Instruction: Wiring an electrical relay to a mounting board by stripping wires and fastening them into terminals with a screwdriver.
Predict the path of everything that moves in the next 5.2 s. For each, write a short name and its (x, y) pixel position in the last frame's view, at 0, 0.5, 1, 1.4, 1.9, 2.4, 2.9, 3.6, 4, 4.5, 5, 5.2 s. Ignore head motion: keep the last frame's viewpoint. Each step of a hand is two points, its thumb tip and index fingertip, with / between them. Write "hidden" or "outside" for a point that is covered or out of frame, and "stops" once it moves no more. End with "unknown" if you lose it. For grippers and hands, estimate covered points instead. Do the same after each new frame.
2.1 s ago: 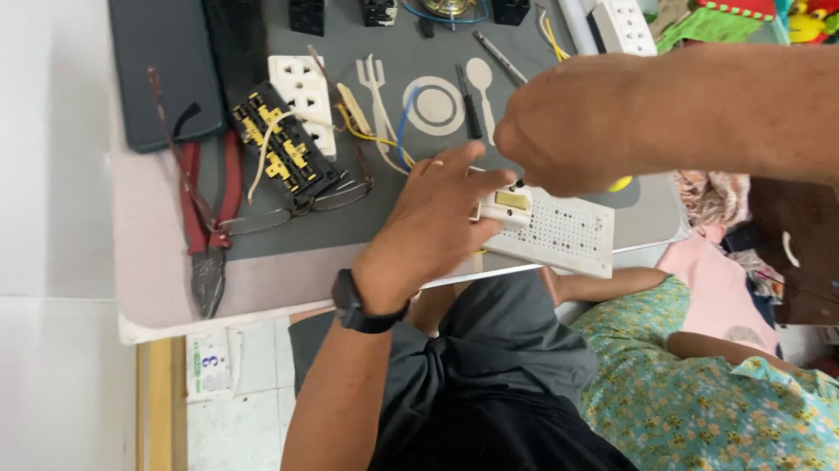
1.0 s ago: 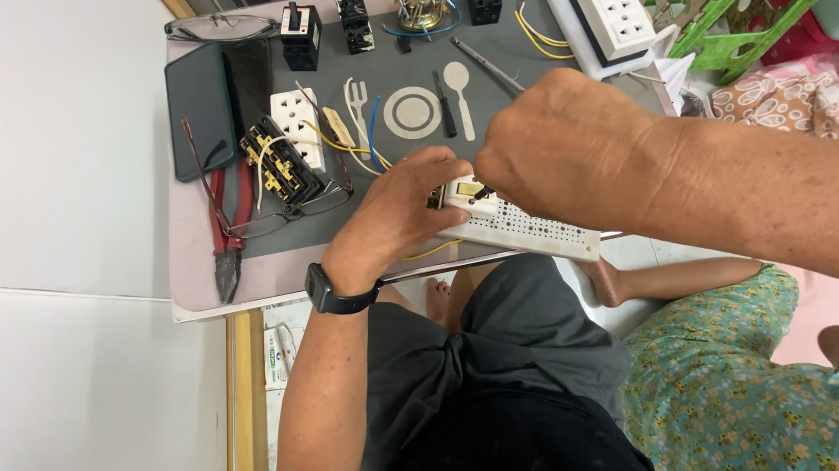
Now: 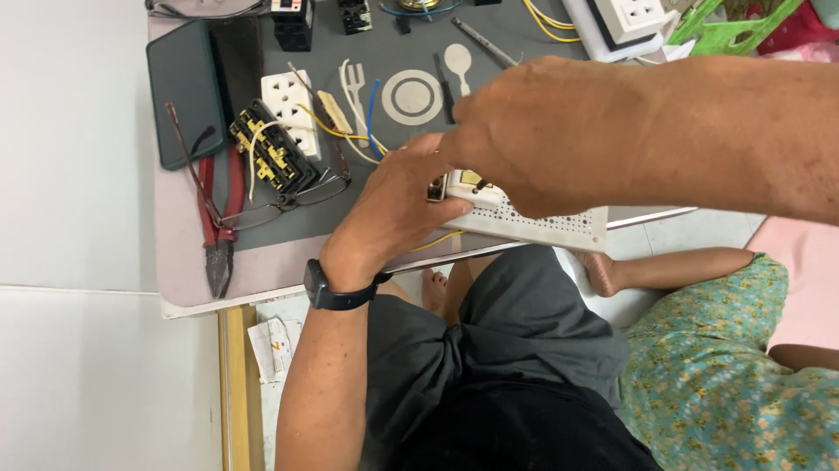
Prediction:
white perforated mounting board with switch: (514, 217) (519, 219) (514, 232) (514, 228) (514, 225) (508, 237) (510, 232) (515, 234) (517, 227) (483, 196) (479, 204) (475, 200)
slim black screwdriver with blue cap: (481, 184) (486, 188) hidden hidden hidden hidden hidden hidden hidden (537, 231) (536, 247) (534, 246)
left hand: (458, 213)/(475, 149) (465, 235)/(487, 161) (460, 221)/(477, 171) (456, 218)/(473, 169) (456, 216)/(466, 166) (468, 189)/(462, 172) (464, 198)/(464, 177) (467, 208)/(472, 172) (463, 217)/(479, 174) (440, 155)/(486, 138) (488, 195)/(479, 114) (478, 190)/(469, 86)
right hand: (523, 161)/(448, 170) (524, 165)/(530, 164) (523, 183)/(542, 181) (528, 169)/(550, 177) (514, 168)/(537, 169) (517, 205)/(520, 197) (501, 189)/(504, 192) (507, 186)/(516, 193) (530, 165)/(546, 163) (538, 247)/(556, 209) (527, 268)/(520, 229) (524, 268)/(519, 229)

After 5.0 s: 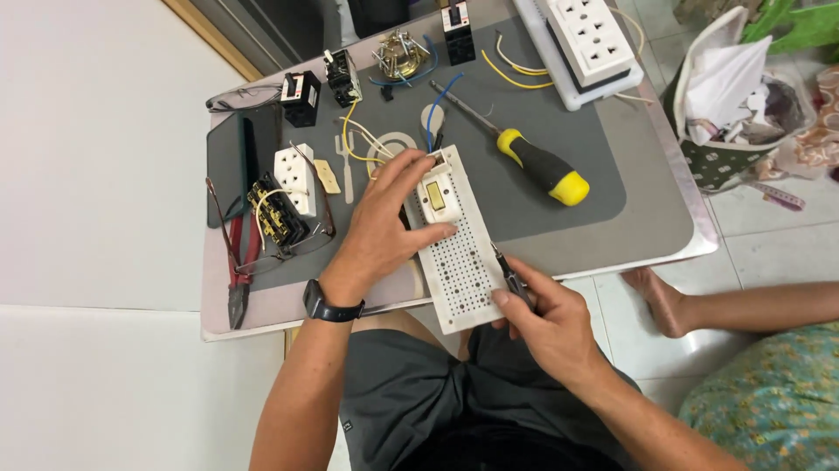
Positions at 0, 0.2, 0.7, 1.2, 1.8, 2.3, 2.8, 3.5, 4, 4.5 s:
white perforated mounting board with switch: (456, 241) (451, 238) (452, 239) (454, 237) (446, 230) (436, 227) (427, 230) stops
slim black screwdriver with blue cap: (514, 281) (511, 281) (515, 286) (517, 282) (505, 274) (493, 263) (632, 154) (595, 165) (566, 174) (588, 178)
black socket base with brass terminals: (278, 213) (278, 213) (278, 213) (278, 213) (278, 213) (278, 213) (278, 213) (285, 225) (304, 183) (271, 147)
left hand: (449, 234)/(433, 163) (442, 230)/(418, 142) (405, 190)/(413, 157) (403, 195)/(411, 149) (410, 177)/(416, 148) (417, 257)/(397, 213) (471, 352)/(478, 334) (269, 189)/(247, 215) (299, 202)/(284, 178) (290, 168)/(242, 108)
right hand: (501, 302)/(501, 263) (496, 303)/(498, 263) (496, 303)/(497, 268) (502, 300)/(502, 266) (483, 290)/(485, 256) (479, 282)/(477, 257) (625, 172)/(629, 139) (600, 181)/(601, 146) (587, 182)/(589, 155) (590, 181)/(593, 162)

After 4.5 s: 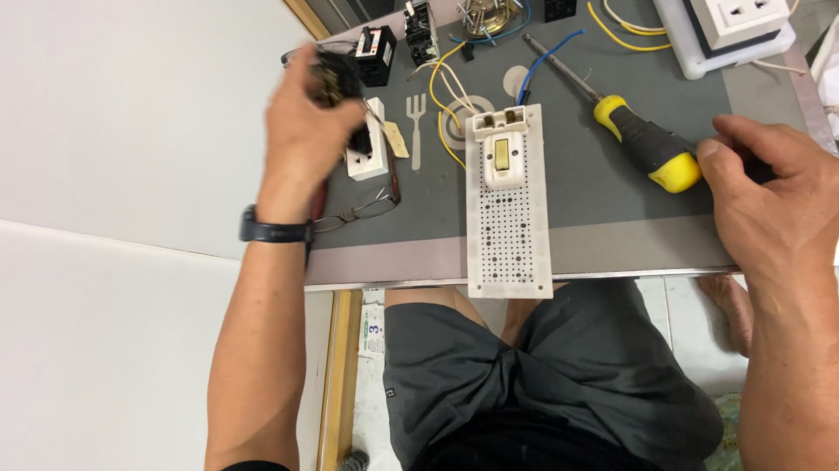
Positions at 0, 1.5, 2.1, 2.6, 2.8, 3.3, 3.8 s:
slim black screwdriver with blue cap: (714, 147) (744, 171) (740, 173) (741, 168) (741, 168) (741, 169) (704, 182)
black socket base with brass terminals: (336, 89) (496, 252) (485, 236) (488, 243) (487, 240) (487, 240) (479, 224)
left hand: (355, 114)/(308, 43) (499, 329)/(497, 233) (487, 301)/(478, 230) (484, 306)/(483, 234) (488, 300)/(478, 229) (483, 301)/(473, 225) (476, 273)/(470, 237)
right hand: (717, 151)/(727, 125) (699, 150)/(707, 126) (694, 151)/(699, 133) (695, 147)/(701, 128) (695, 148)/(700, 127) (700, 151)/(703, 128) (720, 157)/(722, 137)

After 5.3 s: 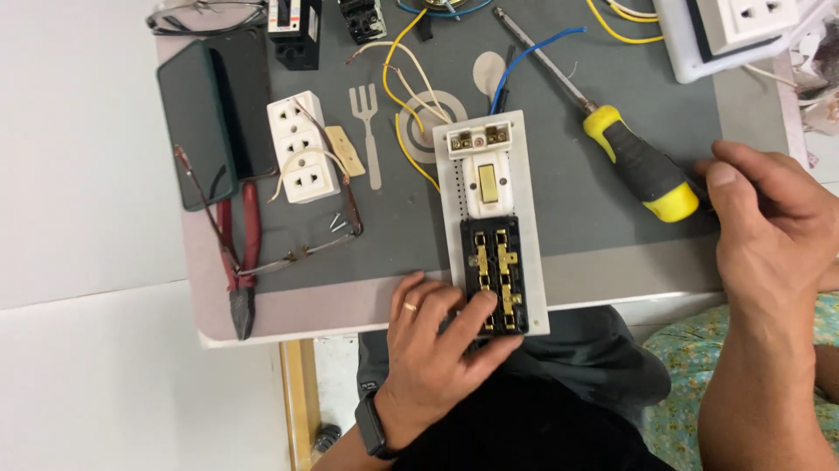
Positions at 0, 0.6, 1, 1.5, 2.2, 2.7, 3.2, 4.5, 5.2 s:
slim black screwdriver with blue cap: (703, 196) (704, 201) (705, 183) (710, 188) (764, 240) stops
black socket base with brass terminals: (494, 275) (501, 292) (494, 281) (509, 284) stops
short white wire: (300, 153) (300, 153) (300, 153) (316, 148) (493, 437) (486, 392) (485, 413) outside (723, 468)
left hand: (518, 334)/(492, 295) (547, 345)/(495, 284) (544, 319)/(496, 252) (304, 189)/(300, 164) outside (426, 451)/(392, 452) (479, 468)/(466, 392) outside (570, 376)/(521, 358)
right hand: (724, 171)/(721, 150) (722, 175)/(721, 154) (726, 168)/(725, 140) (728, 165)/(727, 138) (498, 464)/(470, 393) (539, 404)/(529, 416) (520, 433)/(500, 411) outside (763, 436)/(730, 415)

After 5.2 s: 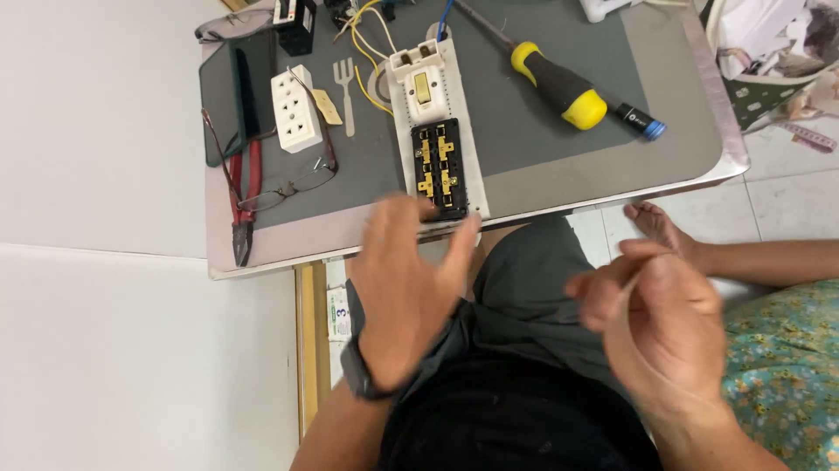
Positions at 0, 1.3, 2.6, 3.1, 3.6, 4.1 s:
black socket base with brass terminals: (439, 170) (439, 170) (434, 160) (433, 163) (419, 156) (425, 153)
short white wire: (627, 321) (433, 206) (435, 179) (434, 181) (427, 168) (430, 181)
left hand: (478, 228)/(436, 210) (420, 210)/(428, 188) (394, 176)/(402, 189) (403, 183)/(407, 187) (401, 177)/(398, 169) (410, 192)/(404, 189)
right hand: (642, 269)/(611, 253) (455, 202)/(438, 193) (454, 176)/(448, 190) (452, 179)/(448, 189) (441, 167)/(438, 165) (451, 184)/(451, 178)

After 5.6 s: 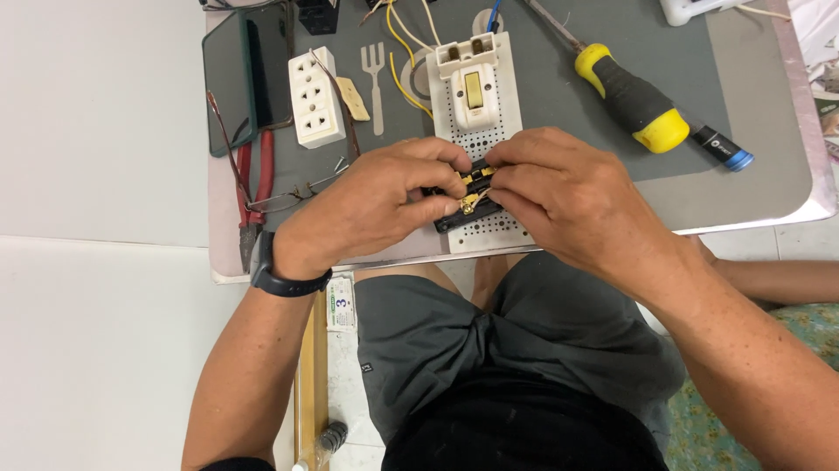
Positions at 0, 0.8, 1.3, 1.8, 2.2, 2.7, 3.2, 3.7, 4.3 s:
slim black screwdriver with blue cap: (716, 143) (716, 143) (716, 143) (716, 143) (716, 143) (716, 143) (719, 139) (813, 105) (560, 172)
black socket base with brass terminals: (472, 191) (475, 189) (480, 188) (481, 189) (475, 183) (473, 184) (488, 174) (472, 168) (476, 163)
short white wire: (482, 195) (483, 201) (485, 201) (487, 202) (483, 201) (491, 203) (510, 143) (483, 157) (497, 144)
left hand: (447, 209)/(456, 201) (448, 218)/(458, 205) (462, 194)/(458, 197) (468, 236)/(464, 184) (471, 215)/(466, 194) (462, 221)/(469, 201) (461, 203)/(466, 194) (459, 197)/(458, 188) (470, 198)/(464, 186)
right hand: (501, 193)/(493, 183) (502, 198)/(499, 190) (503, 199)/(494, 186) (505, 196)/(508, 187) (501, 199)/(499, 185) (502, 204)/(502, 193) (674, 137)/(691, 106) (775, 117)/(793, 99) (530, 180)/(538, 177)

